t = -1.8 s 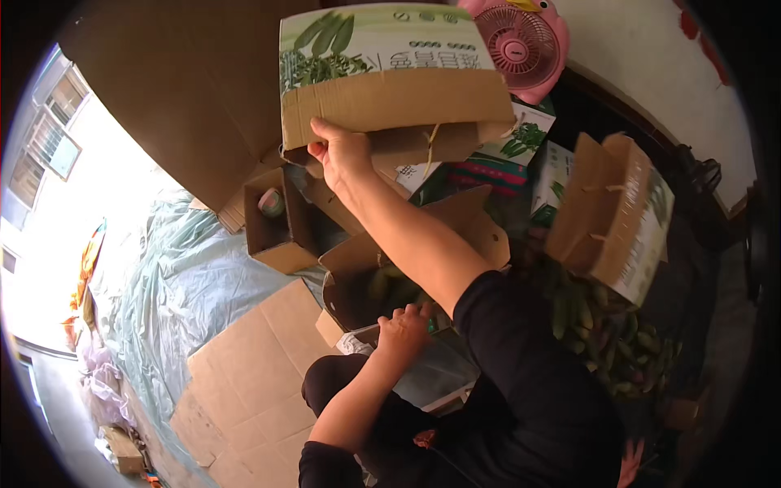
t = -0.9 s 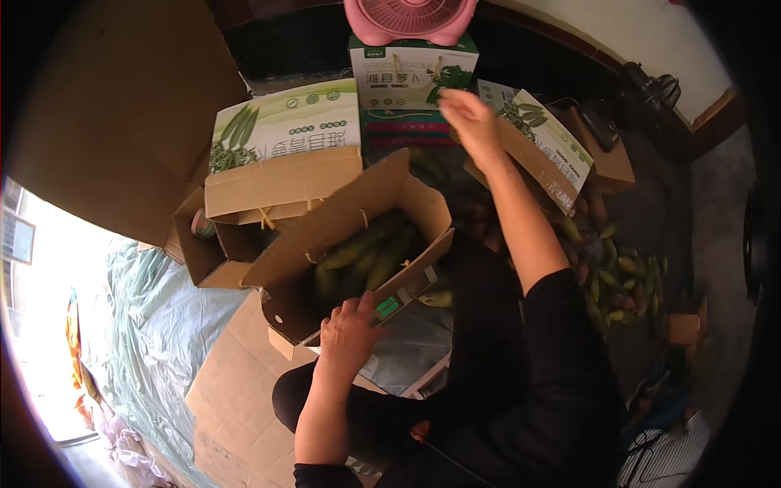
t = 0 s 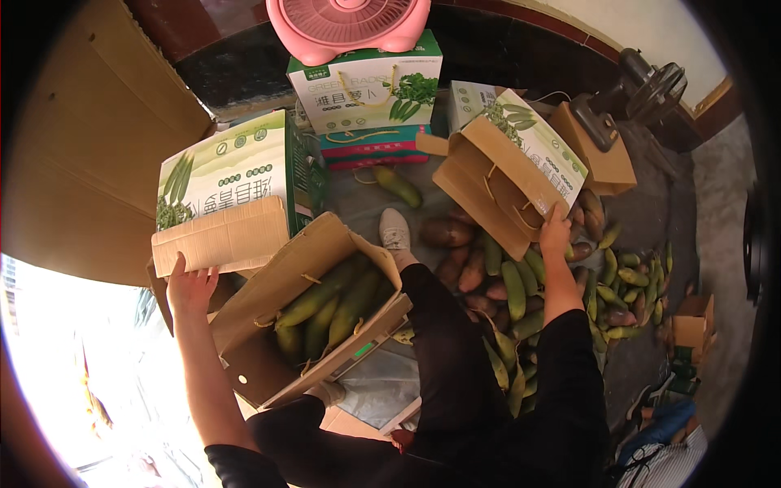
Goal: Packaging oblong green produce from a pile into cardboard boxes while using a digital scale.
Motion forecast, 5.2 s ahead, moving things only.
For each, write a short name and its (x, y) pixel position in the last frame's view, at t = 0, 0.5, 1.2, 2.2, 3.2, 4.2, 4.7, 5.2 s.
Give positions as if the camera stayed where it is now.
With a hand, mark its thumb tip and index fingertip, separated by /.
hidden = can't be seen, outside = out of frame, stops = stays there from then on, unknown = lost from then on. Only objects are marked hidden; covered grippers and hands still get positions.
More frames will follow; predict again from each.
empty green-and-white printed carton: (232, 195) (229, 202) (231, 190) (218, 186) stops
open carton full of green radishes: (311, 311) (311, 311) (311, 311) (311, 311) (310, 322) (227, 370) (227, 485) outside
printed carton with yellow rope handles: (510, 171) (520, 145) (502, 124) stops
left hand: (179, 251)/(192, 246) (184, 265)/(186, 261) (173, 227)/(176, 216) (170, 260)/(167, 246) (253, 366)/(249, 374) (182, 379)/(189, 385) outside outside
right hand: (546, 225)/(560, 204) (556, 202)/(565, 194) (461, 212)/(466, 196) (434, 261)/(430, 247) (383, 250)/(396, 233) (273, 281)/(289, 282) (214, 427)/(221, 413) outside/(346, 487)

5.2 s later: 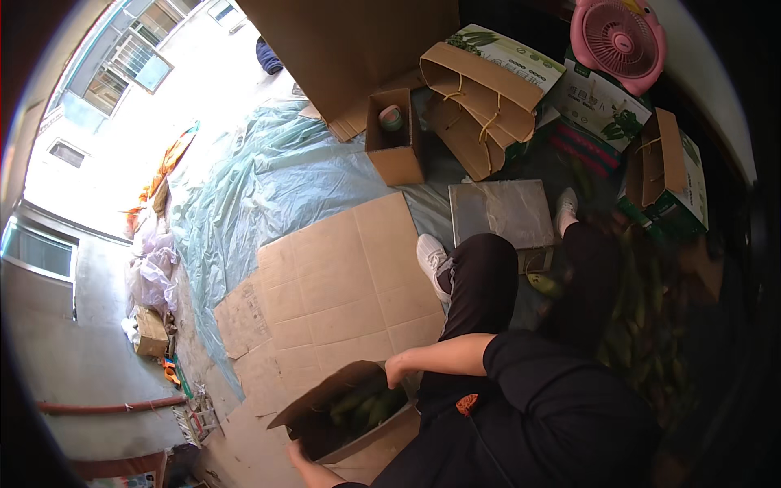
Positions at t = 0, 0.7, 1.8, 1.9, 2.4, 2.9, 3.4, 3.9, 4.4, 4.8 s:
open carton full of green radishes: (348, 415) (401, 413) hidden hidden hidden hidden hidden hidden hidden hidden
open brown-lined carton with yellow handles: (668, 171) (668, 171) (682, 176) (678, 174) (676, 173) (684, 190) (653, 162) (570, 178) (534, 189) (530, 197)
left hand: (298, 433)/(300, 432) (256, 399)/(254, 395) (382, 362)/(377, 356) (377, 359)/(372, 354) (365, 270)/(363, 266) (543, 198)/(551, 186) (575, 211)/(598, 187) (509, 224)/(521, 203) (485, 216)/(488, 214) (482, 222)/(485, 213)
right hand: (381, 385)/(391, 378) (455, 205)/(447, 203) (652, 210)/(670, 219) (651, 206)/(672, 221) (650, 191)/(675, 214) (697, 249)/(701, 244) (692, 258)/(692, 242) (635, 198)/(624, 177) (622, 217)/(617, 208) (611, 304)/(609, 298)

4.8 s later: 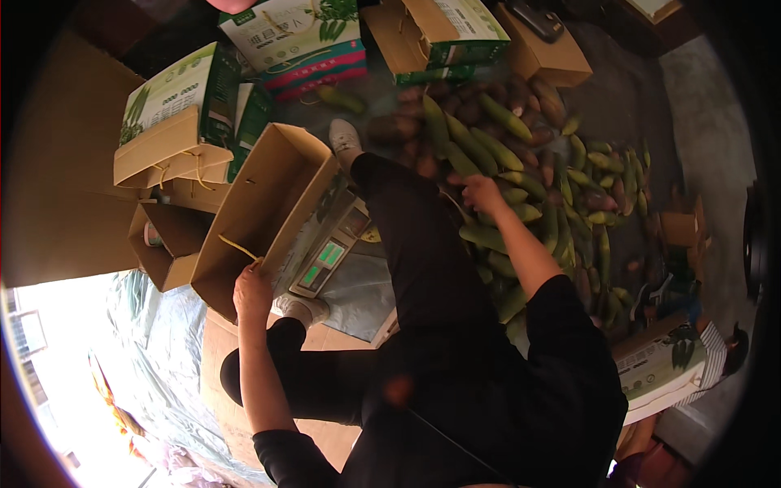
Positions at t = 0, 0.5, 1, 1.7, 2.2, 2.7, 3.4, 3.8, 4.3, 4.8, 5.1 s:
long green radish with pale tip: hidden hidden hidden (493, 210) (336, 122) (259, 224) hidden hidden hidden (271, 232) (271, 232)
green radish with long root: hidden hidden hidden hidden hidden (475, 233) (475, 233) (475, 233) (487, 234) (485, 215) (395, 136)
left hand: (262, 274)/(260, 259) (264, 275)/(258, 265) (268, 275)/(270, 262) (248, 267)/(205, 258) (268, 272)/(272, 264) (271, 272)/(266, 264) (270, 271)/(265, 263) (271, 272)/(267, 265) (274, 267)/(273, 260) (271, 271)/(274, 266) (275, 277)/(279, 271)
right hand: (465, 192)/(460, 188) (458, 235)/(459, 220) (479, 232)/(477, 222) (500, 217)/(505, 192) (413, 97)/(430, 44) (250, 212)/(253, 186) (440, 163)/(441, 157) (457, 199)/(458, 189) (463, 208)/(462, 211) (494, 181)/(489, 183) (457, 102)/(445, 111)

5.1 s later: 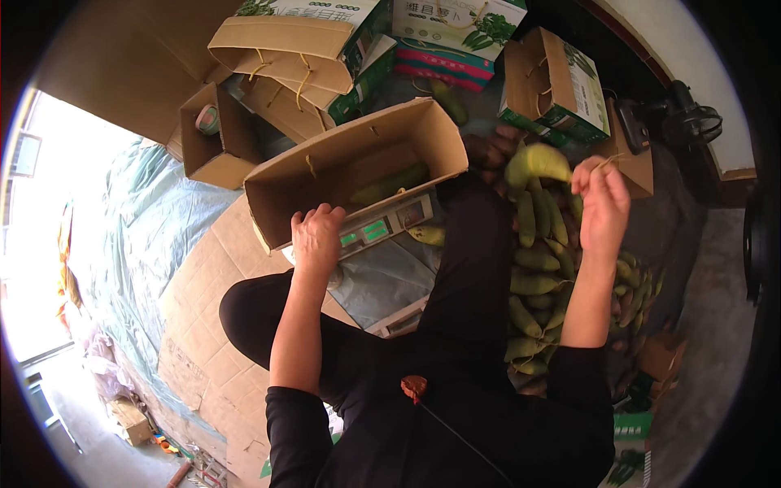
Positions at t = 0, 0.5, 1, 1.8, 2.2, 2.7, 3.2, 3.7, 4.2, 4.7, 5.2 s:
open brown-lined carton with yellow handles: (354, 171) (342, 180) (361, 166) (373, 164) (361, 167) (359, 166) (356, 166) (355, 163) (364, 163) (357, 166) (365, 171)
green radish with long root: (537, 165) (377, 153) (370, 162) (364, 170) (364, 170) (364, 170) (364, 170) (364, 170) hidden hidden hidden
oblong green radish: (537, 284) (537, 284) (537, 284) (537, 284) (537, 284) (534, 276) (528, 268) (554, 174) (331, 168) (358, 181) (358, 181)
left hand: (331, 223)/(338, 220) (332, 220)/(337, 219) (331, 216)/(331, 204) (333, 211)/(331, 203) (323, 214)/(321, 205) (327, 218)/(327, 210) (328, 214)/(329, 210) (327, 213)/(332, 211) (332, 211)/(332, 204) (325, 215)/(324, 203) (324, 211)/(321, 202)
right hand: (598, 170)/(585, 171) (394, 107)/(383, 110) (298, 149)/(291, 154) (552, 220)/(554, 217) (551, 276)/(556, 278) (555, 271)/(564, 276) (555, 254)/(560, 248) (587, 180)/(589, 168) (330, 143)/(324, 133) (458, 146)/(455, 136) (507, 268)/(507, 266)

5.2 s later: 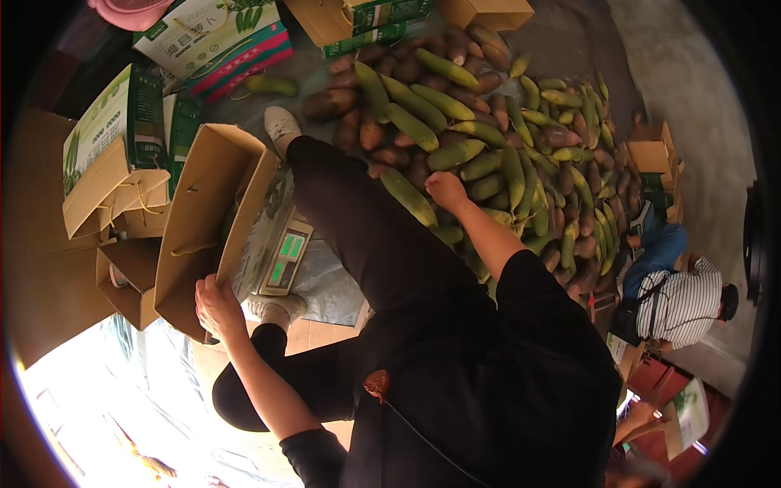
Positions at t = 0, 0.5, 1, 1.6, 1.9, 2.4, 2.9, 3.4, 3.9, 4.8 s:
tapered green radish: (491, 217) (491, 217) (483, 210) (474, 167) (341, 85) (223, 176) (230, 197) stops
long green radish: (408, 196) (408, 196) (408, 196) hidden hidden hidden hidden hidden (409, 188) (378, 106)
right hand: (426, 185)/(426, 182) (510, 207)/(526, 204) (508, 200)/(530, 194) (496, 121)/(503, 109) (384, 58)/(378, 29) (187, 174)/(180, 156) (263, 127)/(254, 121) (412, 168)/(411, 163) (423, 217)/(435, 195) (394, 142)/(400, 108)

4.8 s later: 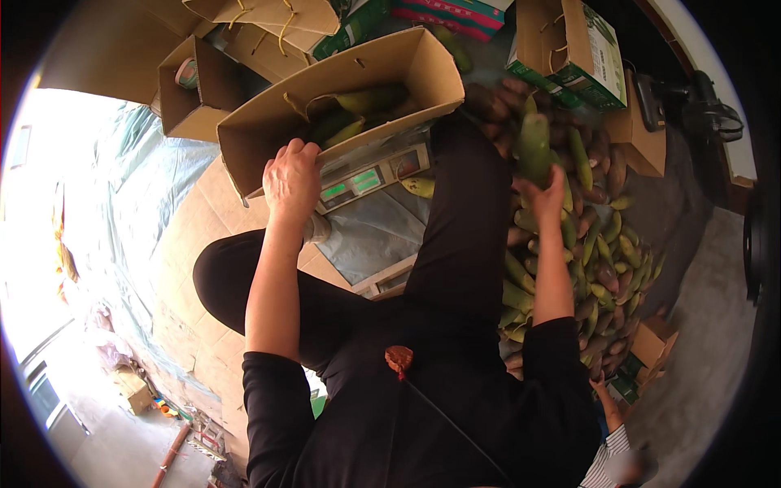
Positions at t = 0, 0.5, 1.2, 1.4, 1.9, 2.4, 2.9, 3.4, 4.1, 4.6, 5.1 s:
open brown-lined carton with yellow handles: (339, 112) (324, 120) (325, 122) (342, 116) (345, 114) (338, 121) (339, 115) (336, 114) (328, 121) (332, 119) (362, 107)
long green radish: (533, 146) (358, 69) (326, 132) stops
thick curved green radish: (519, 273) (519, 273) (519, 273) (519, 273) (519, 273) (519, 273) (517, 267) (531, 236) (394, 61) (366, 116) (366, 116)
left hand: (315, 163)/(315, 157) (313, 163)/(312, 158) (310, 164)/(308, 161) (311, 164)/(309, 158) (306, 163)/(303, 151) (307, 167)/(304, 156) (302, 164)/(300, 151) (310, 167)/(306, 158) (313, 164)/(309, 160) (312, 165)/(309, 158) (315, 164)/(313, 151)
right hand: (522, 181)/(544, 162) (409, 95)/(401, 46) (430, 87)/(426, 66) (518, 126)/(518, 111) (510, 241)/(513, 235) (490, 287)/(494, 268) (492, 282)/(492, 271) (533, 239)/(551, 223) (430, 43)/(444, 26) (489, 111)/(494, 96) (506, 238)/(510, 232)

